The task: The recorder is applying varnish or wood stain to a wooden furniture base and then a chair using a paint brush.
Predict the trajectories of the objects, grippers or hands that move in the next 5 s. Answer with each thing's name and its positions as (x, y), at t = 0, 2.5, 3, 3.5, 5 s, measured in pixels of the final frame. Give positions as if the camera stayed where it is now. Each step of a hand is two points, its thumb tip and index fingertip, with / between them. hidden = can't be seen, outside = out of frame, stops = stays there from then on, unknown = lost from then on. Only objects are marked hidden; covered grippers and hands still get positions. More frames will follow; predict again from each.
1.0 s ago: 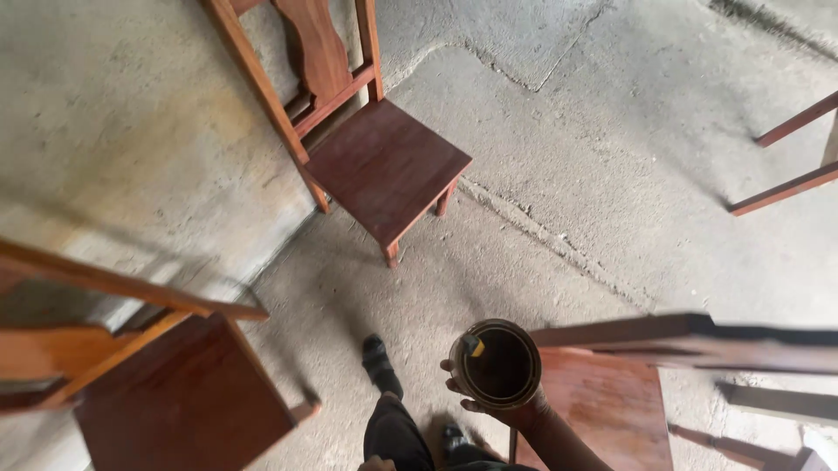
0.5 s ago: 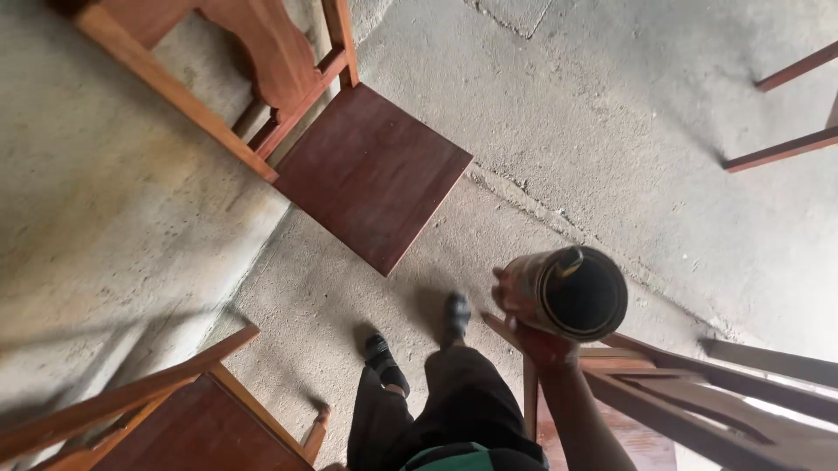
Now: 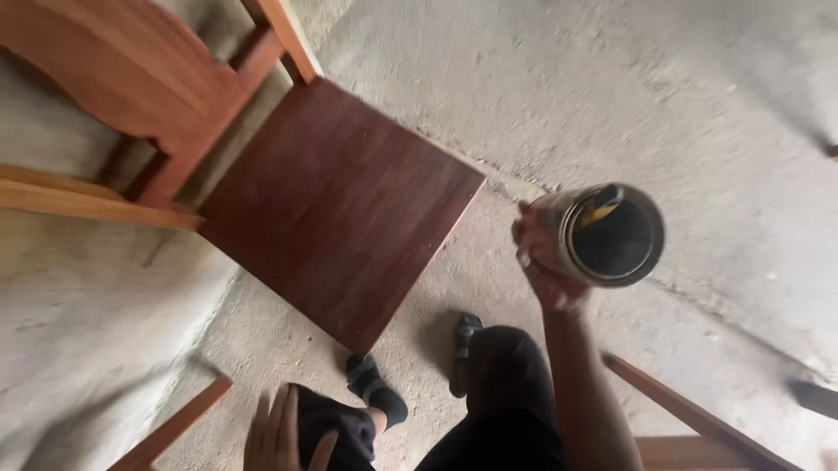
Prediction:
orange varnish can: (596, 235) hidden (531, 236) (256, 231) (260, 251)
yellow-handled paint brush: (597, 211) hidden (522, 201) (220, 221) (282, 256)
left hand: (343, 410)/(300, 366) (509, 263)/(525, 228) unknown

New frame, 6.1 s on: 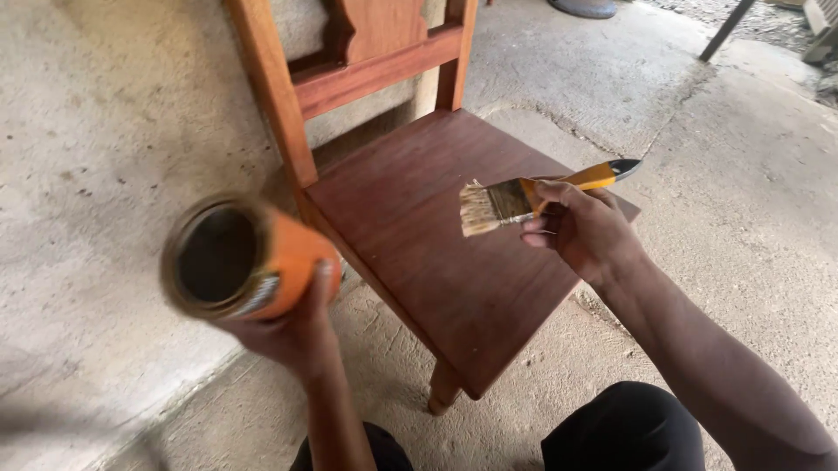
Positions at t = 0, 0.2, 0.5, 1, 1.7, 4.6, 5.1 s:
orange varnish can: (251, 262) (211, 299) (206, 295) (210, 299) (218, 303) (245, 268) (232, 275)
yellow-handled paint brush: (543, 194) (513, 205) (493, 215) (440, 209) (408, 255) (488, 143) (524, 121)
left hand: (332, 268)/(213, 274) (271, 288)/(175, 312) (263, 287)/(168, 318) (270, 289)/(174, 320) (276, 294)/(187, 318) (308, 272)/(213, 278) (297, 274)/(203, 288)
right hand: (544, 191)/(534, 187) (509, 201)/(497, 189) (477, 227)/(479, 212) (440, 190)/(444, 196) (404, 253)/(409, 241) (479, 153)/(494, 150) (513, 120)/(526, 121)

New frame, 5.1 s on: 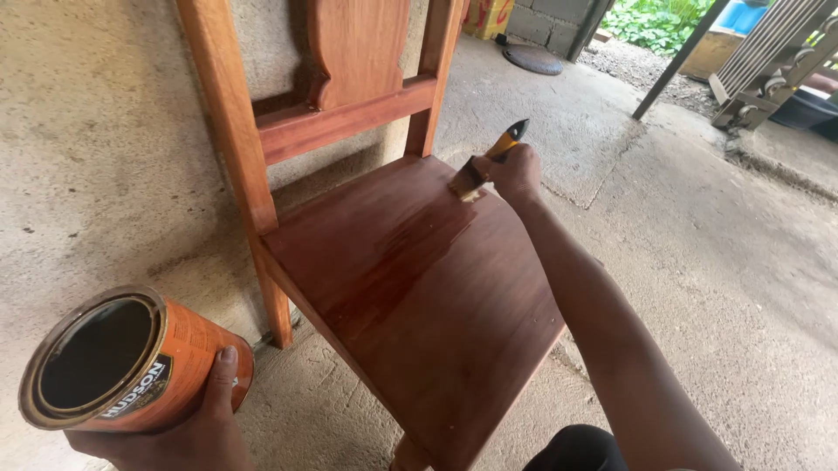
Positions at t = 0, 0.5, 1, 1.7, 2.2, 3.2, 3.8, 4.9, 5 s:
orange varnish can: (134, 362) (131, 374) (102, 399) (79, 418) (77, 416) (103, 392) (102, 389) (119, 398) (116, 397)
yellow-handled paint brush: (487, 161) (432, 177) (466, 161) (407, 162) (429, 151) (315, 218) (323, 197) (420, 158) (408, 170)
left hand: (230, 349)/(84, 389) (232, 365)/(73, 396) (216, 386)/(43, 423) (190, 399)/(11, 443) (190, 404)/(18, 442) (197, 376)/(57, 416) (196, 372)/(63, 414) (207, 385)/(72, 418) (207, 383)/(70, 418)
right hand: (477, 160)/(489, 160) (423, 181)/(429, 181) (451, 166)/(473, 171) (397, 169)/(412, 165) (418, 163)/(431, 160) (302, 232)/(312, 220) (313, 189)/(320, 189) (414, 160)/(425, 155) (394, 173)/(406, 162)

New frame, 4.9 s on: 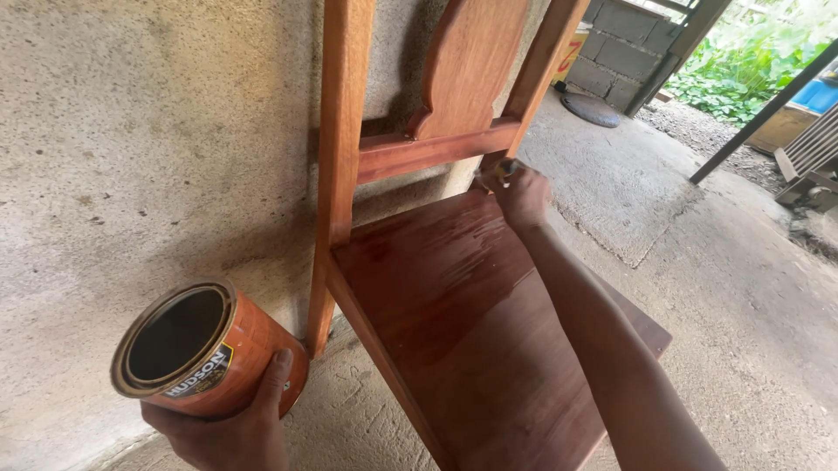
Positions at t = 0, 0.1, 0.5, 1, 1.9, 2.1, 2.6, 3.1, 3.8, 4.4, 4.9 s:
orange varnish can: (209, 353) (207, 352) (206, 345) (200, 344) (197, 346) (193, 350) (200, 341) (199, 334) (207, 318) (216, 314) (215, 305)
yellow-handled paint brush: (495, 174) (484, 183) (476, 181) (352, 252) (425, 195) (468, 178) (377, 250) (414, 207) (462, 187) (484, 190) (494, 201)
left hand: (287, 357)/(167, 365) (286, 355)/(166, 364) (283, 350)/(161, 355) (282, 342)/(155, 357) (280, 342)/(153, 359) (275, 346)/(149, 363) (279, 343)/(154, 357) (282, 335)/(157, 347) (285, 321)/(170, 333) (289, 319)/(176, 326) (290, 311)/(177, 319)
right hand: (489, 174)/(500, 172) (470, 185)/(483, 175) (468, 179)/(479, 175) (350, 254)/(351, 243) (415, 190)/(420, 192) (455, 176)/(460, 186) (372, 255)/(374, 241) (401, 206)/(404, 208) (454, 181)/(458, 183) (479, 198)/(487, 184) (489, 196)/(491, 198)

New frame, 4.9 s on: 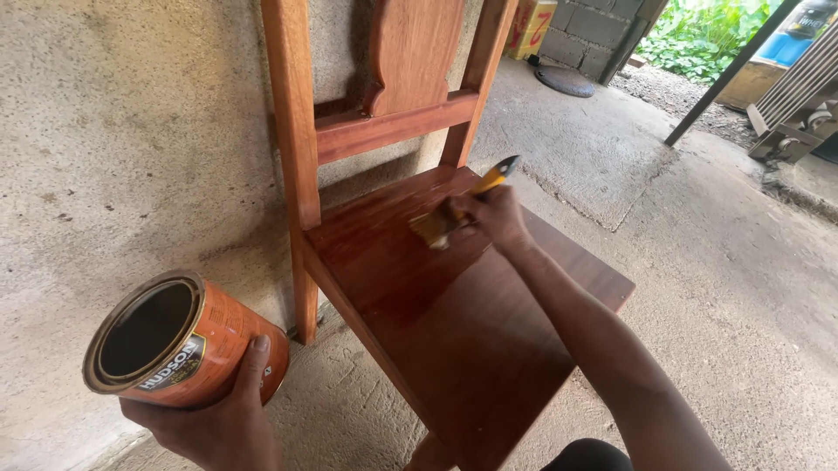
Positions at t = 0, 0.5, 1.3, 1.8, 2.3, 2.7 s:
yellow-handled paint brush: (462, 204) (483, 201) (522, 183) (470, 161) (373, 228) (442, 205)
left hand: (262, 339)/(146, 362) (261, 343)/(144, 362) (262, 356)/(145, 356) (257, 355)/(130, 369) (256, 346)/(147, 361) (258, 346)/(130, 363)
right hand: (456, 199)/(460, 201) (474, 197)/(481, 200) (509, 181)/(512, 185) (457, 169)/(470, 173) (362, 238)/(365, 232) (426, 210)/(432, 212)

